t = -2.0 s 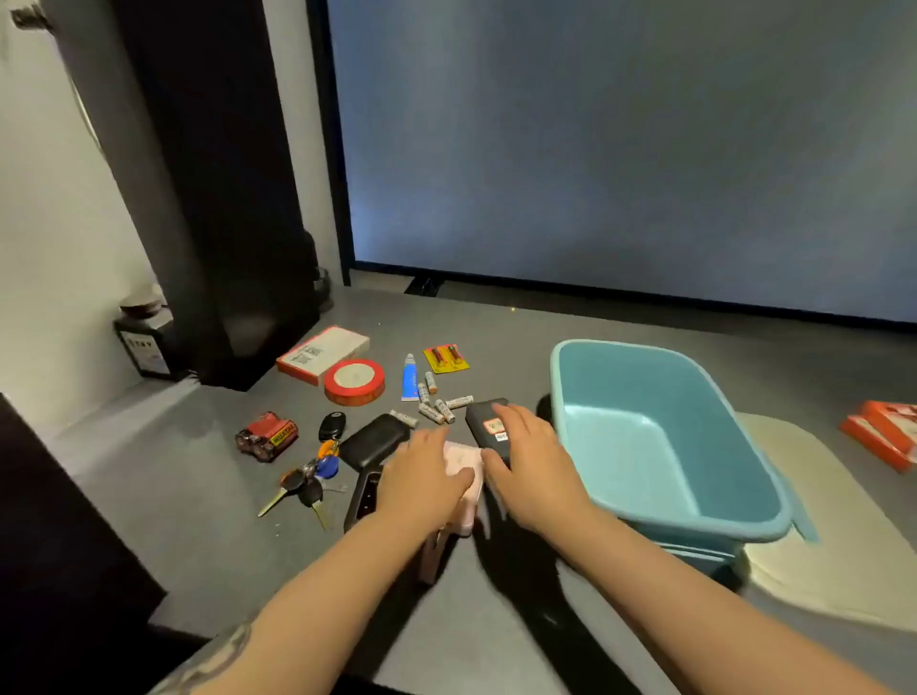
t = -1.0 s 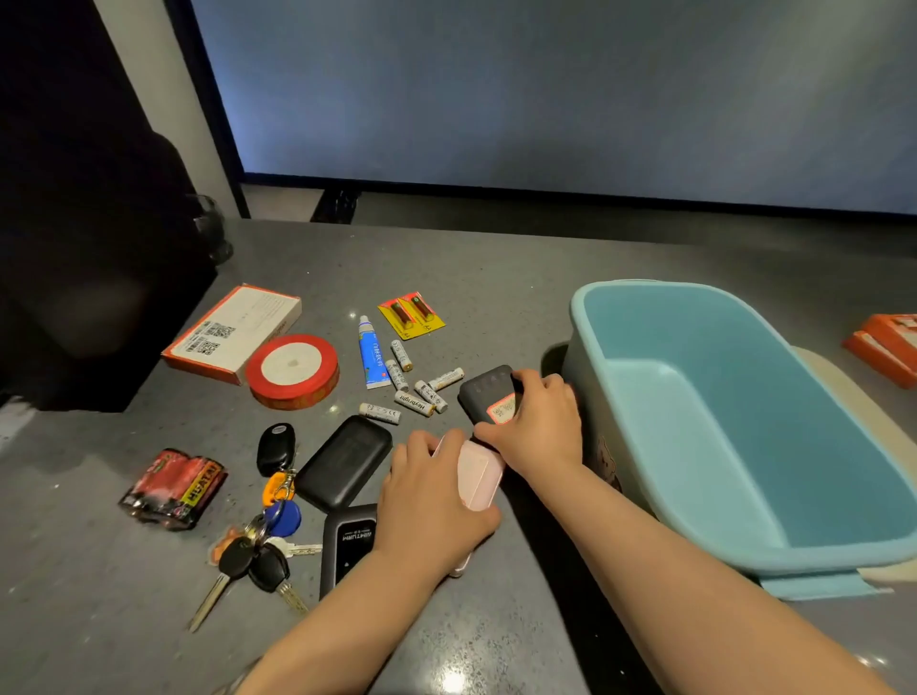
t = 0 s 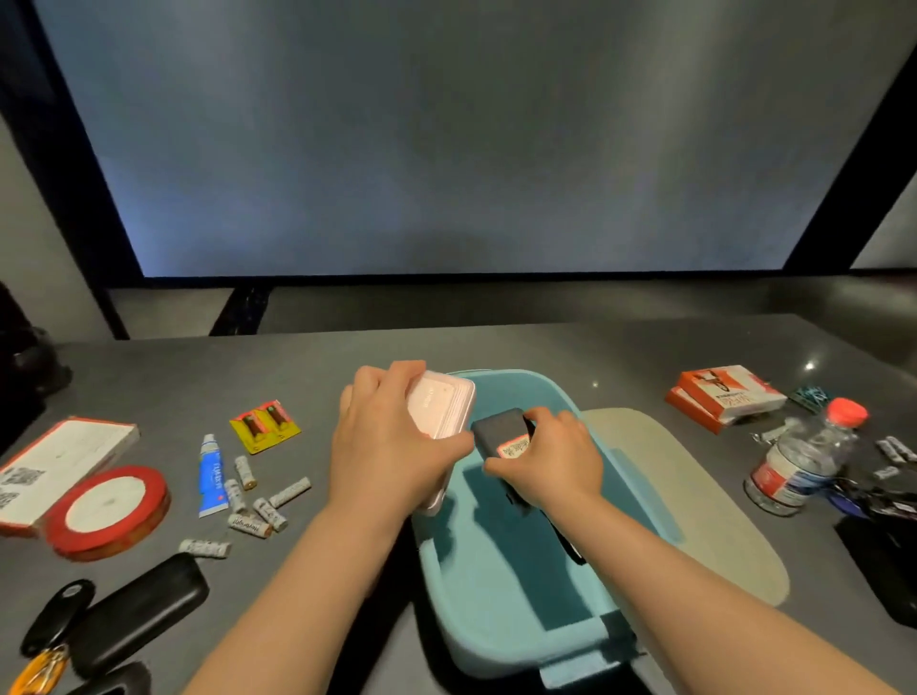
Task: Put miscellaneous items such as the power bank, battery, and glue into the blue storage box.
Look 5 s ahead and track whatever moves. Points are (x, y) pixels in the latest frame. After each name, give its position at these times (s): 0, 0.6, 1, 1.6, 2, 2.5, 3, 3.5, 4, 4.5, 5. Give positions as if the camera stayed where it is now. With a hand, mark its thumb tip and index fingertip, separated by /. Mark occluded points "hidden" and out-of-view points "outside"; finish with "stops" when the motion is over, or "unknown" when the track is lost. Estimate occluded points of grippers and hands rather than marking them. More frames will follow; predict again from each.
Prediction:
pink power bank: (437, 427) (461, 425) (505, 416) (512, 432) (516, 464) (506, 464) (511, 463) stops
dark gray power bank with strap: (506, 441) (502, 465) (522, 487) stops
small white battery: (203, 549) (203, 549) (203, 549) (203, 549) (203, 549) (203, 549) (203, 549) (208, 550) (245, 539) (255, 536) (229, 544)
small white battery: (249, 524) (249, 524) (249, 524) (249, 524) (249, 524) (249, 524) (249, 524) (249, 524) (249, 525) (258, 520) (233, 535)
small white battery: (289, 492) (289, 492) (289, 492) (289, 492) (289, 492) (289, 492) hidden hidden hidden hidden (267, 520)
left hand: (466, 436)/(430, 364) (489, 437)/(455, 372) (538, 430)/(498, 360) (516, 438)/(492, 415) (444, 447)/(437, 412) (417, 442)/(436, 401) (354, 456)/(354, 426) (198, 560)/(179, 527) (251, 545)/(236, 498) (273, 526)/(257, 496) (246, 549)/(236, 501)
right hand: (484, 460)/(521, 418) (483, 473)/(518, 449) (518, 392)/(506, 395) (468, 408)/(512, 421) (478, 448)/(523, 409) (480, 461)/(509, 422) (416, 404)/(429, 370) (263, 532)/(242, 505) (277, 533)/(257, 496) (277, 494)/(289, 480) (281, 536)/(234, 503)

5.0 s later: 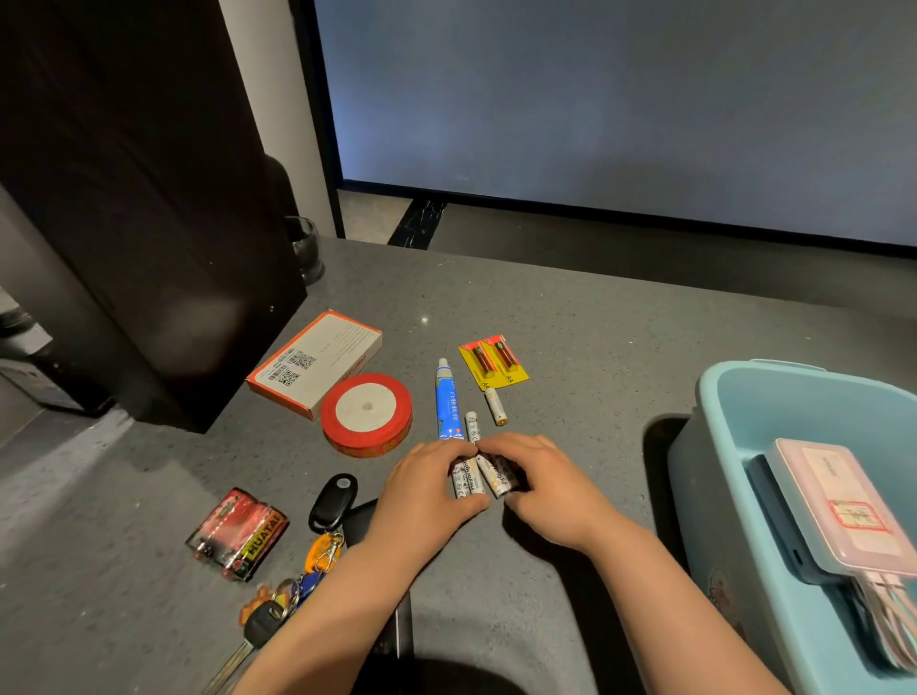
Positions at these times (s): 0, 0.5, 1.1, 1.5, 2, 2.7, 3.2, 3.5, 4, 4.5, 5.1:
small white battery: (494, 406) (494, 406) (494, 406) (494, 406) (494, 406) (494, 406) (494, 406) (494, 406) (494, 406) (494, 406) (610, 394)
small white battery: (473, 427) (473, 427) (473, 427) (473, 427) (473, 427) (473, 427) (473, 427) (473, 427) (473, 427) (465, 425) (548, 403)
small white battery: (461, 480) (457, 486) (557, 434) (806, 468) (748, 445) hidden hidden hidden hidden hidden hidden
small white battery: (474, 477) (470, 483) (577, 432) (838, 470) (770, 447) hidden hidden hidden hidden hidden hidden
small white battery: (491, 476) (485, 483) (607, 423) (885, 483) hidden hidden hidden hidden hidden hidden hidden
small white battery: (504, 471) (496, 480) (633, 433) outside hidden hidden hidden hidden hidden hidden hidden
left hand: (489, 499)/(481, 444) (486, 506)/(483, 452) (590, 470)/(581, 400) (870, 512)/(855, 432) (793, 474)/(783, 412) (793, 488)/(783, 436) (773, 517)/(756, 452) (781, 420)/(769, 388) (473, 455)/(469, 424) (478, 441)/(476, 403) (561, 425)/(558, 381)
right hand: (520, 495)/(474, 443) (482, 516)/(474, 459) (593, 464)/(619, 399) (897, 527)/(907, 464) (729, 502)/(734, 468) (859, 487)/(831, 420) (847, 478)/(825, 425) (834, 472)/(815, 418) (551, 442)/(532, 396) (493, 434)/(487, 388) (595, 433)/(606, 376)

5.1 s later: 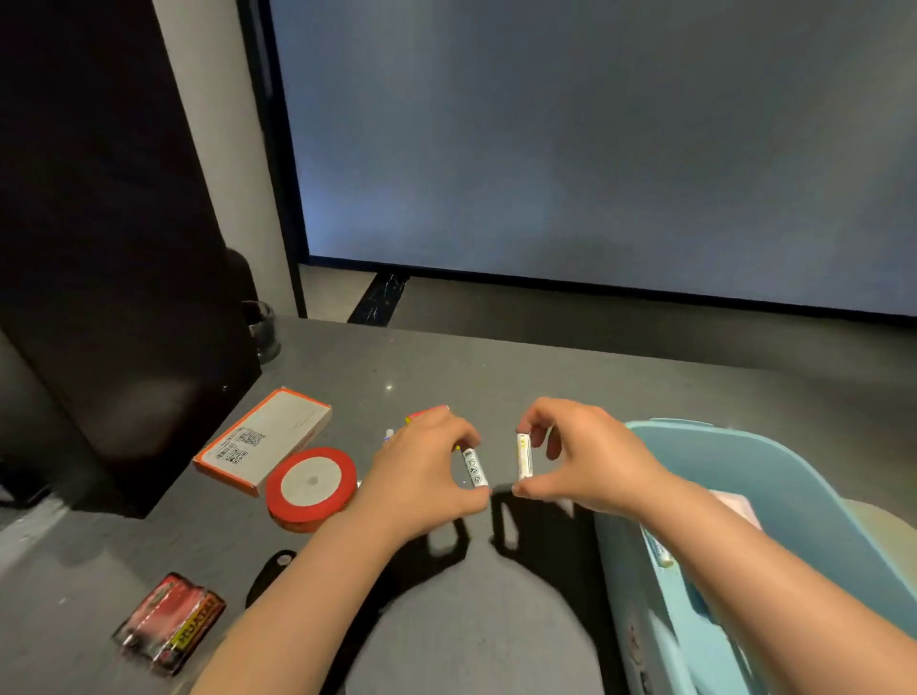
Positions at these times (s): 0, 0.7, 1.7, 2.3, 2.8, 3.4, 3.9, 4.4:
blue glue tube: (390, 470) (390, 470) (390, 470) (390, 470) (397, 472) (525, 434) (635, 481) (666, 483)
yellow battery blister pack: (436, 429) (436, 429) (436, 429) (436, 429) (428, 426) (645, 404) (646, 513) (633, 537)
small white battery: (474, 467) (667, 509) hidden hidden hidden hidden hidden hidden
left hand: (484, 487)/(481, 447) (686, 532)/(679, 483) (690, 484)/(675, 461) (394, 471)/(387, 460) (403, 448)/(388, 437) (542, 411)/(536, 387) (640, 454)/(633, 431) (675, 447)/(661, 420)
right hand: (513, 492)/(521, 439) (642, 546)/(649, 512) (711, 506)/(686, 463) (465, 450)/(459, 427) (419, 428)/(444, 411) (640, 408)/(659, 388) (643, 512)/(681, 506) (692, 471)/(682, 472)

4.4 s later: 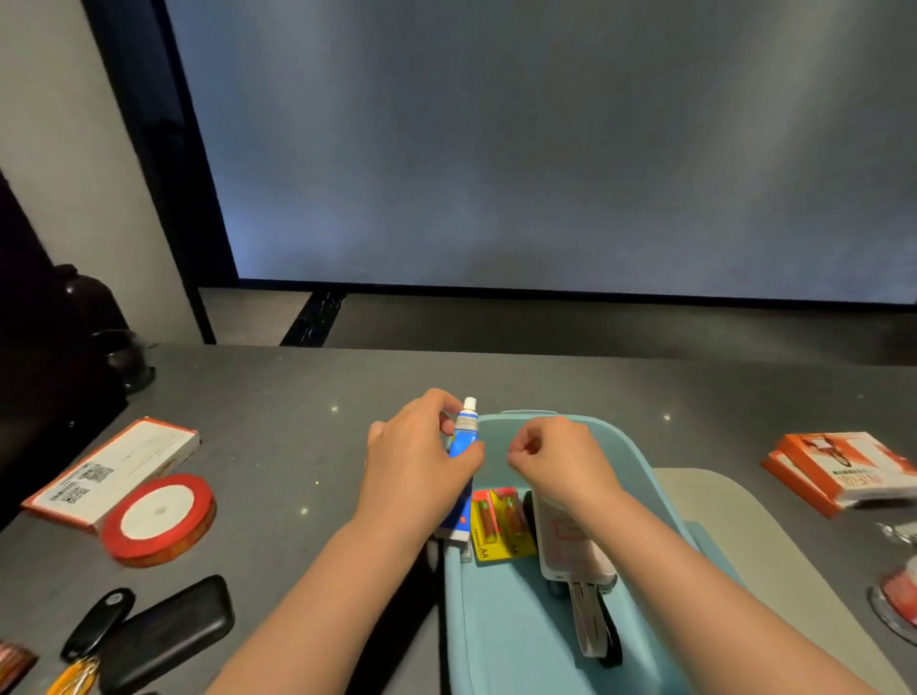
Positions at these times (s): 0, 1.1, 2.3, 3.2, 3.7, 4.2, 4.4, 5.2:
blue glue tube: (460, 470) (502, 523) hidden (512, 547) stops
bunch of keys: (77, 671) (77, 671) outside (418, 504) (505, 521) (526, 498) (510, 505) (474, 527)
gray pocket wifi device: outside outside outside (570, 576) (516, 639) stops
left hand: (478, 436)/(466, 412) (469, 488)/(458, 460) outside (411, 398)/(408, 406) (522, 439)/(516, 445) (545, 415)/(535, 424) (529, 434)/(520, 440) (207, 582)/(193, 545)
right hand: (522, 458)/(514, 459) (508, 519)/(514, 512) outside/(121, 687) (534, 591)/(576, 486) (483, 627)/(518, 548) (529, 561)/(556, 542) (567, 516)/(585, 502) (299, 535)/(312, 523)

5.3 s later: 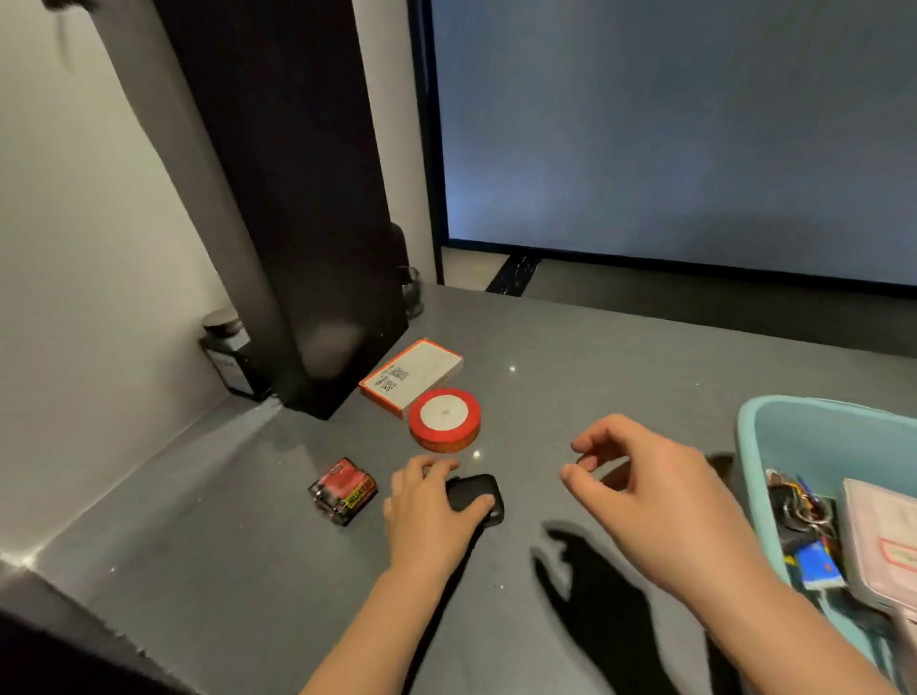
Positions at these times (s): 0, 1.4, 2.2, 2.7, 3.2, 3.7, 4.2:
black rounded case: (467, 500) (611, 446) (874, 485) (872, 561) (812, 587) hidden hidden
red ribbon roll: (444, 417) (763, 396) (833, 644) (841, 657) stops
red pack of large batteries: (342, 490) (342, 490) (342, 490) (342, 490) (342, 490) (342, 490) (361, 488)
left hand: (491, 493)/(461, 459) (649, 505)/(617, 397) outside/(886, 422) (912, 635)/outside (886, 629)/(864, 536) (496, 485)/(499, 464) (371, 483)/(341, 448)
right hand: (563, 468)/(577, 458) (724, 445)/(774, 335) outside/(820, 592) outside outside (590, 500)/(577, 441) (395, 419)/(426, 365)

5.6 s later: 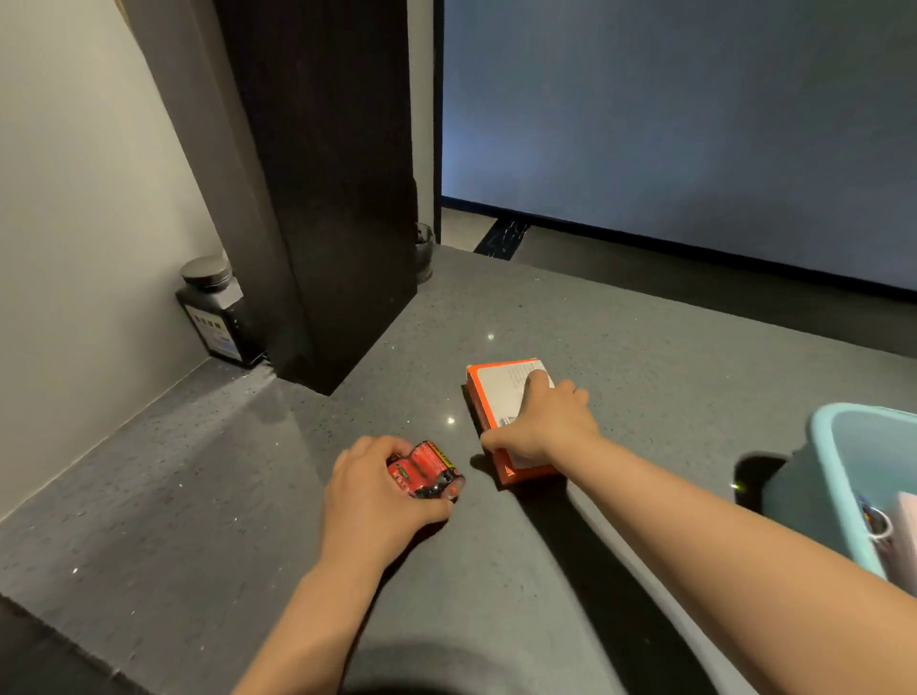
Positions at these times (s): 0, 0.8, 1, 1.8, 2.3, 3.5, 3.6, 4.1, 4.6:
blue storage box: (853, 494) (853, 494) (853, 494) (853, 494) (853, 494) (756, 536) (739, 524) (677, 490) (680, 470)
red pack of large batteries: (424, 471) outside outside outside outside outside stops
orange and white box with QR codes: (516, 417) outside outside outside outside outside stops
left hand: (458, 500)/(421, 454) outside outside outside outside outside/(913, 539) outside/(891, 527) (821, 505)/(777, 499) (809, 505)/(786, 505)
right hand: (481, 437)/(534, 379) outside outside outside outside outside outside (882, 416)/(839, 393) outside

